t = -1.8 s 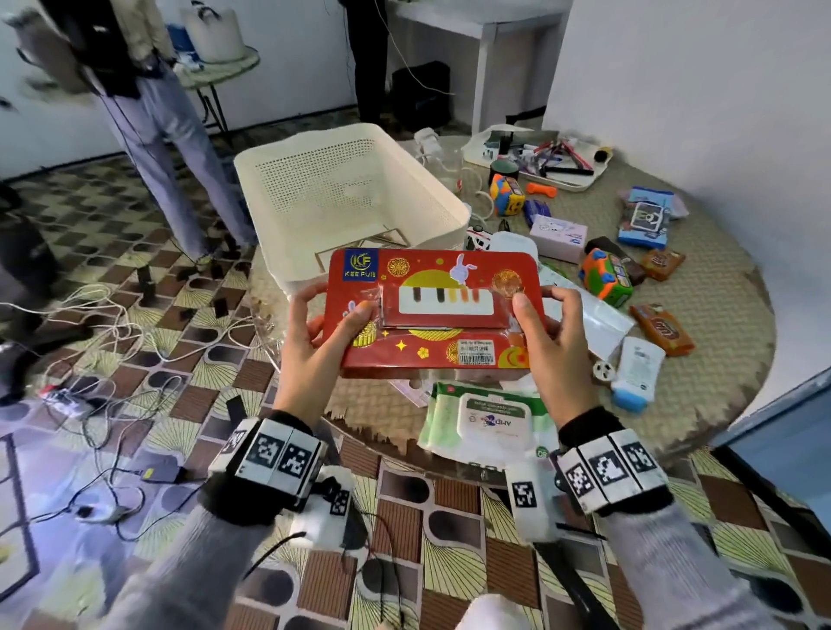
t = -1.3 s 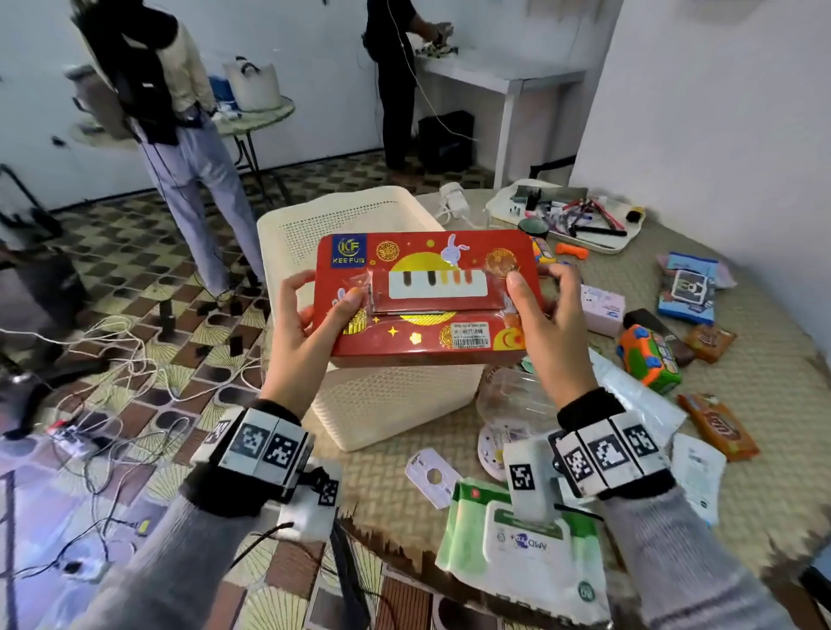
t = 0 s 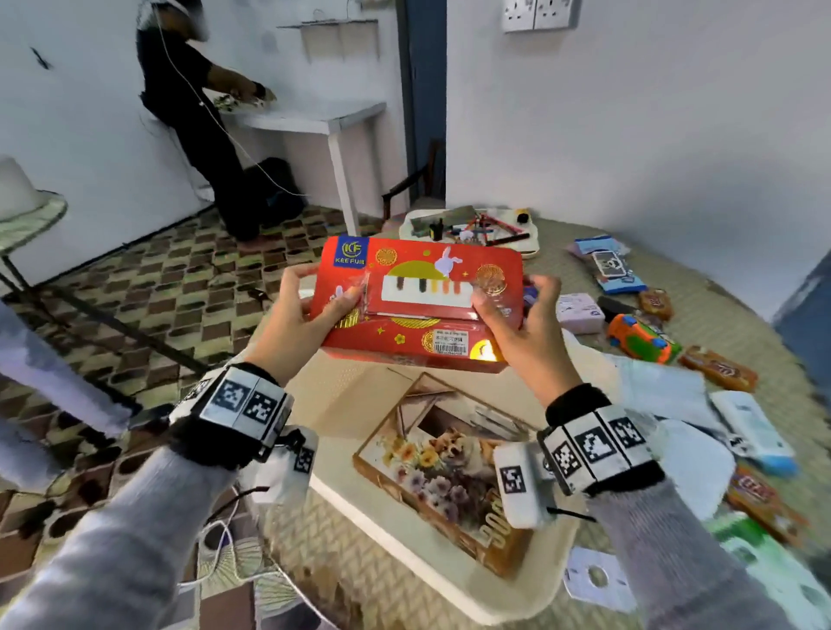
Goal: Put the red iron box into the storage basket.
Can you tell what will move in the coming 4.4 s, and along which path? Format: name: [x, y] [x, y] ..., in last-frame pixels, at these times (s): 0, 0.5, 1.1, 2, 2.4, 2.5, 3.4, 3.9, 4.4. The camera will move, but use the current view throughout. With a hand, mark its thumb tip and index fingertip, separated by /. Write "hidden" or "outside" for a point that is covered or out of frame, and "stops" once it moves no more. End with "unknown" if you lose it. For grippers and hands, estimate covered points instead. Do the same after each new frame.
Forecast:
red tin box: [418, 300] [434, 319] [438, 372] [454, 412] [456, 411] [464, 415] [485, 426] [470, 431] [470, 431]
left hand: [353, 285]/[326, 268] [393, 309]/[367, 278] [402, 355]/[392, 325] [411, 397]/[419, 356] [405, 409]/[428, 357] [407, 417]/[436, 360] [433, 395]/[444, 359] [388, 358]/[403, 323] [255, 409]/[265, 371]
right hand: [477, 294]/[515, 277] [464, 340]/[520, 314] [459, 381]/[517, 356] [475, 418]/[516, 392] [456, 427]/[488, 391] [466, 434]/[497, 398] [483, 415]/[514, 391] [425, 361]/[442, 331] [270, 402]/[282, 367]

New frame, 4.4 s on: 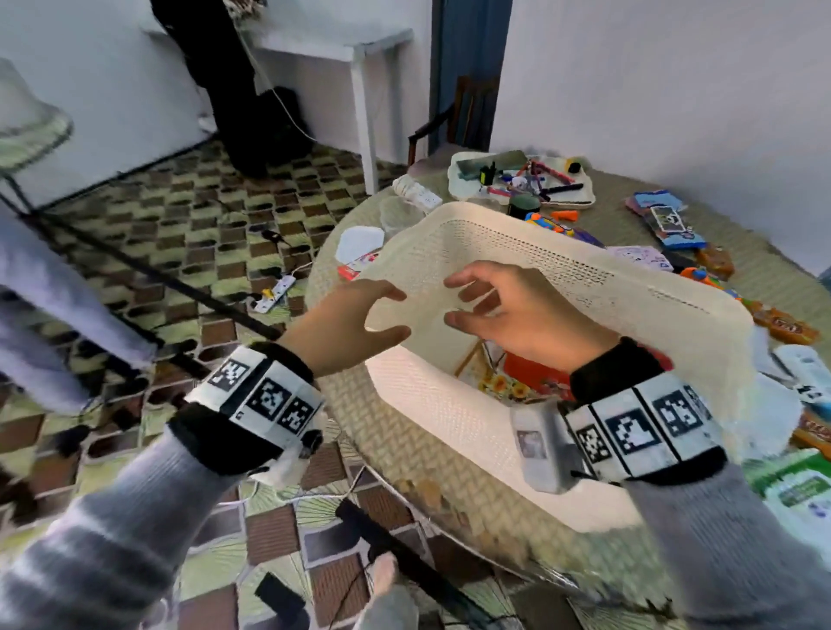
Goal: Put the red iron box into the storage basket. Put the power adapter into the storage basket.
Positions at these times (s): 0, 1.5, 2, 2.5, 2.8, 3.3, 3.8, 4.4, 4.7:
left hand: [414, 325]/[412, 290] [184, 382]/[190, 370] [217, 291]/[223, 284] [260, 221]/[268, 217] [280, 199]/[290, 194] [315, 179]/[326, 177] [365, 157]/[374, 154] [410, 142]/[420, 142] [426, 142]/[433, 140]
right hand: [447, 316]/[447, 283] [245, 372]/[253, 363] [251, 290]/[261, 287] [290, 230]/[301, 228] [307, 209]/[320, 208] [330, 184]/[346, 187] [370, 163]/[384, 166] [416, 150]/[427, 153] [431, 151]/[442, 155]

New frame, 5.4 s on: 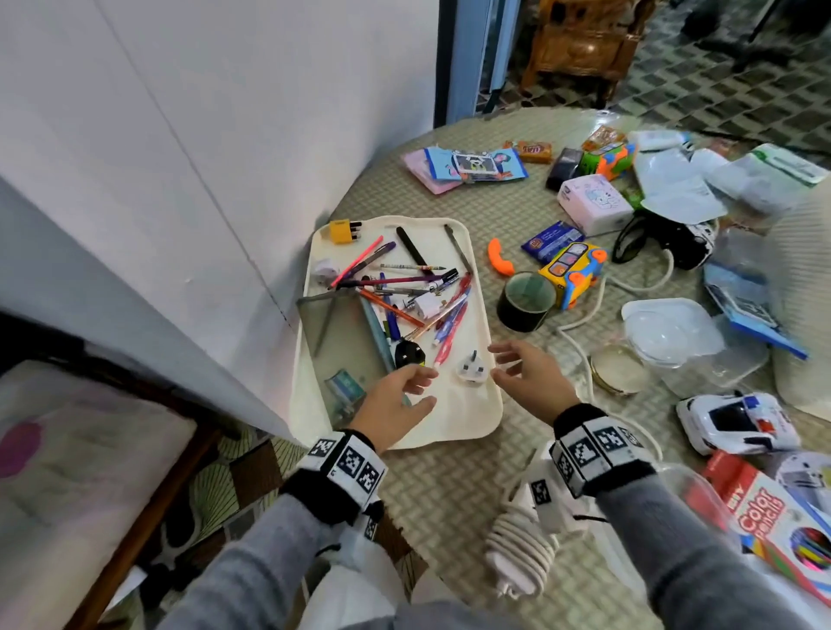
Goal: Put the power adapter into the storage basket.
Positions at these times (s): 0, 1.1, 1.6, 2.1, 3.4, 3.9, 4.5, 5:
white cube power adapter: [427, 305] [431, 305] [348, 272] [284, 285] [563, 381] [816, 586] outside outside
round white power adapter: [325, 273] [325, 273] [325, 273] [329, 273] [629, 396] outside outside outside
white three-pin plug adapter: [473, 370] [471, 310] hidden hidden [680, 429] outside hidden hidden
left hand: [430, 399]/[434, 378] [432, 317]/[435, 293] [351, 272]/[351, 261] [296, 280]/[286, 280] [575, 388]/[558, 367] outside outside outside
right hand: [494, 371]/[491, 351] [443, 313]/[459, 296] [394, 278]/[400, 264] [325, 278]/[328, 260] [617, 406]/[628, 371] outside outside outside

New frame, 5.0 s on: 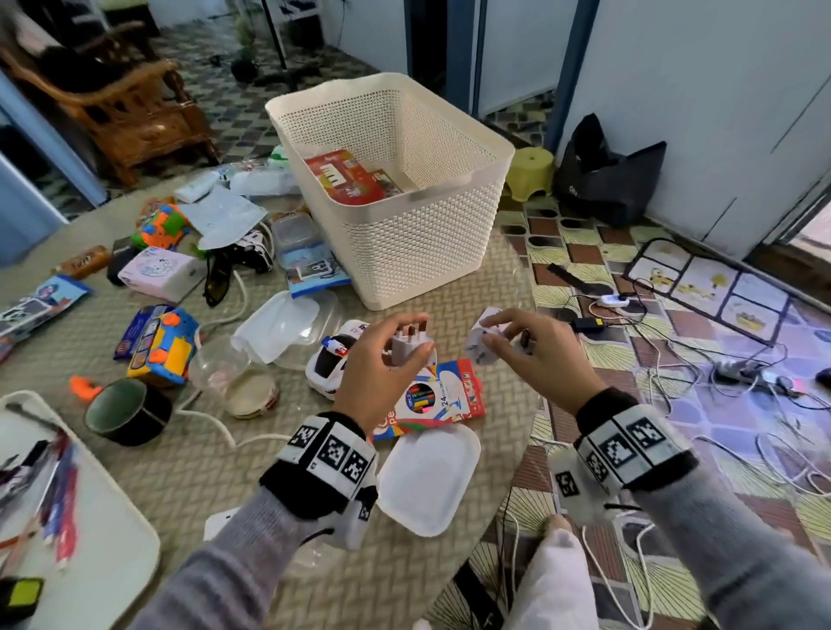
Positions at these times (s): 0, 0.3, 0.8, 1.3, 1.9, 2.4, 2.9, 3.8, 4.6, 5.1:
white cube power adapter: [408, 344] [461, 279] [543, 209] [569, 175] [550, 160] [534, 121] [480, 62] [377, 132] [381, 172] [383, 175]
round white power adapter: [483, 343] [520, 292] [591, 211] [595, 179] [568, 165] [542, 122] [466, 62] [397, 132] [417, 190] [417, 188]
left hand: [428, 347]/[425, 320] [480, 276]/[473, 254] [559, 204]/[547, 186] [583, 171]/[573, 155] [562, 155]/[552, 145] [545, 117]/[530, 110] [483, 63]/[475, 47] [380, 124]/[363, 123] [383, 164]/[367, 167] [390, 170]/[366, 169]
right hand: [487, 339]/[485, 330] [527, 275]/[522, 273] [602, 194]/[588, 194] [605, 162]/[595, 162] [574, 150]/[568, 152] [549, 106]/[541, 109] [470, 43]/[462, 45] [393, 122]/[384, 133] [417, 187]/[413, 195] [408, 186]/[409, 198]

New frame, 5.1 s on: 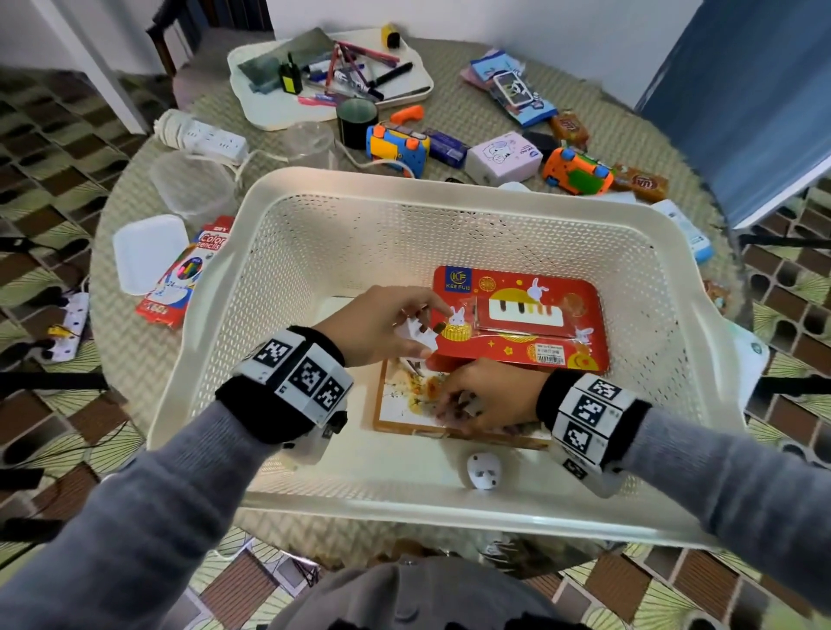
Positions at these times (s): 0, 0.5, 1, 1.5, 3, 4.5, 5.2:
white cube power adapter: [419, 333] [454, 364] [516, 425] [518, 417] [485, 460] [513, 471] [501, 479]
left hand: [432, 354]/[448, 316] [457, 385]/[482, 344] [511, 447]/[545, 428] [527, 441]/[552, 423] [487, 471]/[506, 463] [516, 473]/[543, 463] [496, 476]/[538, 470]
right hand: [461, 428]/[435, 413] [517, 342]/[498, 318] [704, 417]/[726, 363] [709, 407]/[733, 358] stops

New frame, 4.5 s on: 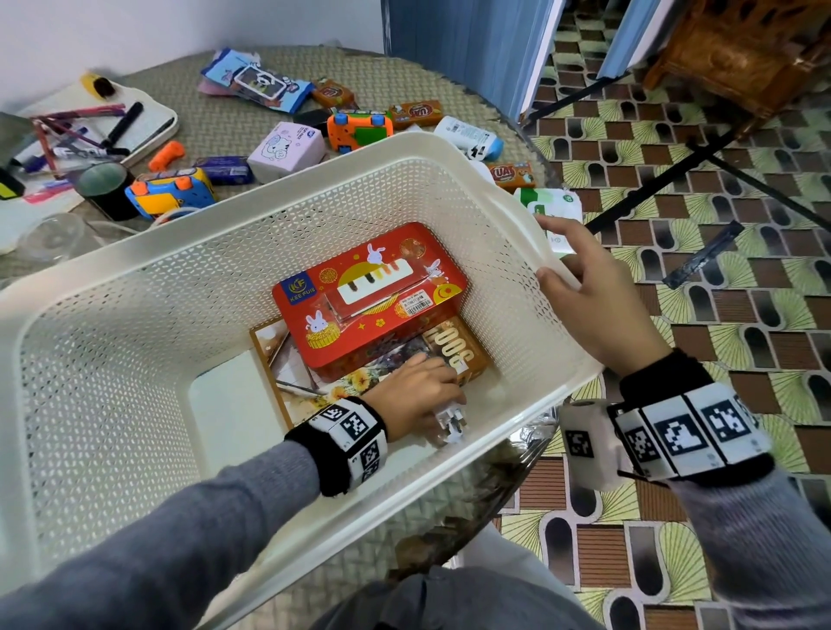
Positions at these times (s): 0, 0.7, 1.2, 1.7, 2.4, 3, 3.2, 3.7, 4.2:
white cube power adapter: [449, 418] [444, 432] [468, 403] [494, 381] [496, 377] [476, 386] [473, 388] [467, 394] [469, 399]
left hand: [451, 418]/[469, 394] [439, 432]/[468, 402] [452, 435]/[475, 400] [478, 409]/[484, 382] [504, 399]/[504, 365] [479, 405]/[484, 374] [477, 407]/[482, 375] [478, 409]/[463, 385] [474, 412]/[478, 380]

